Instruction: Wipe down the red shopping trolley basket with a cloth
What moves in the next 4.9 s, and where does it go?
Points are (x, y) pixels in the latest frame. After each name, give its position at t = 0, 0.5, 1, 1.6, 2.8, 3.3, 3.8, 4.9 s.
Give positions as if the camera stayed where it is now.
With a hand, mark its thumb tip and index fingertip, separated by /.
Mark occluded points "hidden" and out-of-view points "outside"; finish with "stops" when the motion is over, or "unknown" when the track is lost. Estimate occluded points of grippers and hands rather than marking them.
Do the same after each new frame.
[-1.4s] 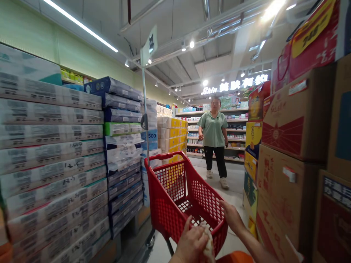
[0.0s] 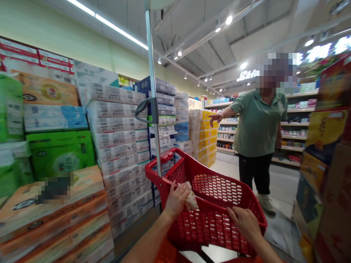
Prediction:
red shopping trolley: (207, 212) (213, 214) (207, 206) (204, 205) (210, 204) (210, 203) (212, 204) (215, 200)
small white cloth: (190, 198) (190, 197) (205, 204) (221, 211) (224, 204) (247, 210) (268, 212) (255, 206)
left hand: (182, 193)/(188, 189) (184, 193)/(189, 188) (203, 204)/(208, 195) (186, 196)/(187, 185) (195, 194)/(193, 181) (197, 196)/(195, 181) (197, 195)/(195, 181) (193, 196)/(194, 181)
right hand: (229, 209)/(234, 220) (232, 213)/(236, 222) (210, 203)/(207, 192) (223, 216)/(216, 208) (227, 211)/(219, 196) (239, 205)/(230, 202) (269, 214)/(260, 200) (257, 206)/(251, 200)

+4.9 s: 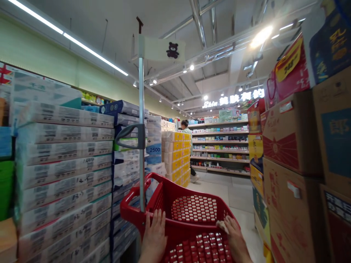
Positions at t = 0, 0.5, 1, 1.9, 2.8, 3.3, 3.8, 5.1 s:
red shopping trolley: (186, 230) (184, 231) (185, 230) (186, 233) (184, 232) (179, 231) (180, 231) (182, 242)
small white cloth: (223, 225) (219, 224) (193, 222) (184, 221) (192, 224) (229, 227) (235, 226) (140, 173)
left hand: (163, 232)/(164, 212) (166, 232)/(168, 212) (163, 234)/(163, 212) (144, 226)/(145, 207) (162, 231)/(166, 212) (167, 238)/(170, 216) (168, 239)/(170, 216) (134, 227)/(136, 206)
right hand: (224, 225)/(219, 220) (224, 226)/(218, 218) (198, 224)/(194, 214) (184, 219)/(179, 213) (194, 222)/(189, 215) (227, 224)/(221, 217) (231, 224)/(226, 216) (140, 186)/(132, 182)

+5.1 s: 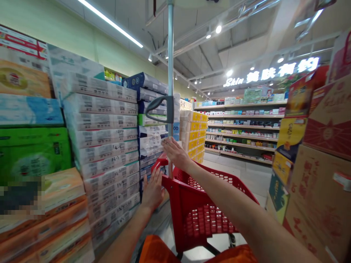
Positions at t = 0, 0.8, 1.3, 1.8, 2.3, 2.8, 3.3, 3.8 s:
red shopping trolley: (203, 205) (199, 201) (202, 200) (204, 202) (205, 201) (204, 199) stops
small white cloth: (166, 145) (166, 137) (168, 146) (173, 196) (174, 200) (178, 211) (190, 208) (206, 210)
left hand: (161, 187)/(162, 171) (161, 189)/(163, 172) (160, 191)/(163, 172) (156, 199)/(161, 181) (157, 219)/(162, 198) (164, 217)/(169, 197) (174, 216)/(180, 198) (194, 218)/(199, 201)
right hand: (167, 155)/(160, 152) (169, 151)/(163, 146) (169, 156)/(164, 151) (173, 196)/(166, 192) (174, 207)/(168, 201) (180, 217)/(173, 210) (190, 214)/(183, 209) (209, 216)/(201, 208)

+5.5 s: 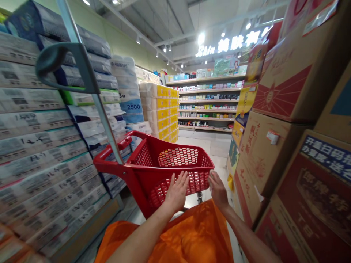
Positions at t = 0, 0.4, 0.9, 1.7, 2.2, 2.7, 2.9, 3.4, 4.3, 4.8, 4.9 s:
small white cloth: hidden (186, 184) (167, 176) (126, 186) (112, 180) (121, 183) (123, 180) (136, 172) (163, 171) (206, 167) (192, 167)
left hand: (185, 192)/(189, 176) (168, 192)/(172, 175) (154, 194)/(159, 176) (121, 205)/(124, 185) (110, 204)/(109, 184) (112, 198)/(114, 178) (111, 195)/(114, 176) (126, 186)/(130, 168) (140, 180)/(144, 164) (140, 180)/(144, 164) unknown

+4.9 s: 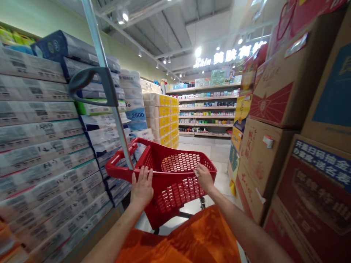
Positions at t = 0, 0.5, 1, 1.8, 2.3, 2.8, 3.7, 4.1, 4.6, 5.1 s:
red shopping trolley: (167, 181) (167, 181) (168, 180) (173, 181) (173, 180) stops
small white cloth: (196, 172) (203, 171) (195, 172) (166, 171) (134, 156) (137, 159) (145, 153) (146, 145) (146, 151) (148, 143)
right hand: (196, 171)/(193, 170) (204, 170)/(200, 168) (196, 173)/(193, 168) (170, 175)/(165, 169) (139, 158)/(130, 151) (140, 164)/(131, 161) (147, 156)/(138, 152) (149, 148)/(139, 144) (151, 154)/(141, 150) (150, 151)/(141, 146)

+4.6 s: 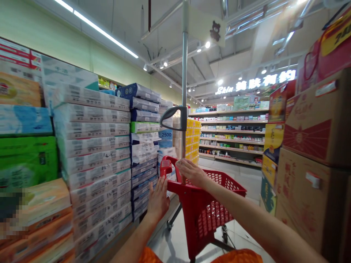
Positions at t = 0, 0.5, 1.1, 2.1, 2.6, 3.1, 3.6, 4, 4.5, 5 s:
red shopping trolley: (203, 203) (203, 202) (203, 198) (193, 195) (195, 195) (196, 196) stops
small white cloth: (179, 167) (181, 160) (193, 187) (209, 183) (198, 176) (191, 177) (197, 175) (193, 176) (187, 176) (178, 174)
left hand: (164, 196)/(167, 179) (164, 196)/(169, 179) (171, 187)/(173, 179) (197, 191)/(193, 176) (190, 191)/(190, 176) (187, 188)/(187, 175) (198, 182)/(199, 175) (191, 180)/(191, 170) (182, 178)/(183, 171) (177, 177)/(179, 173)
right hand: (183, 171)/(175, 166) (182, 168)/(176, 163) (195, 191)/(193, 182) (210, 183)/(201, 180) (203, 181)/(197, 172) (196, 183)/(192, 168) (211, 177)/(208, 173) (210, 183)/(207, 177) (212, 185)/(208, 179) (214, 186)/(210, 180)

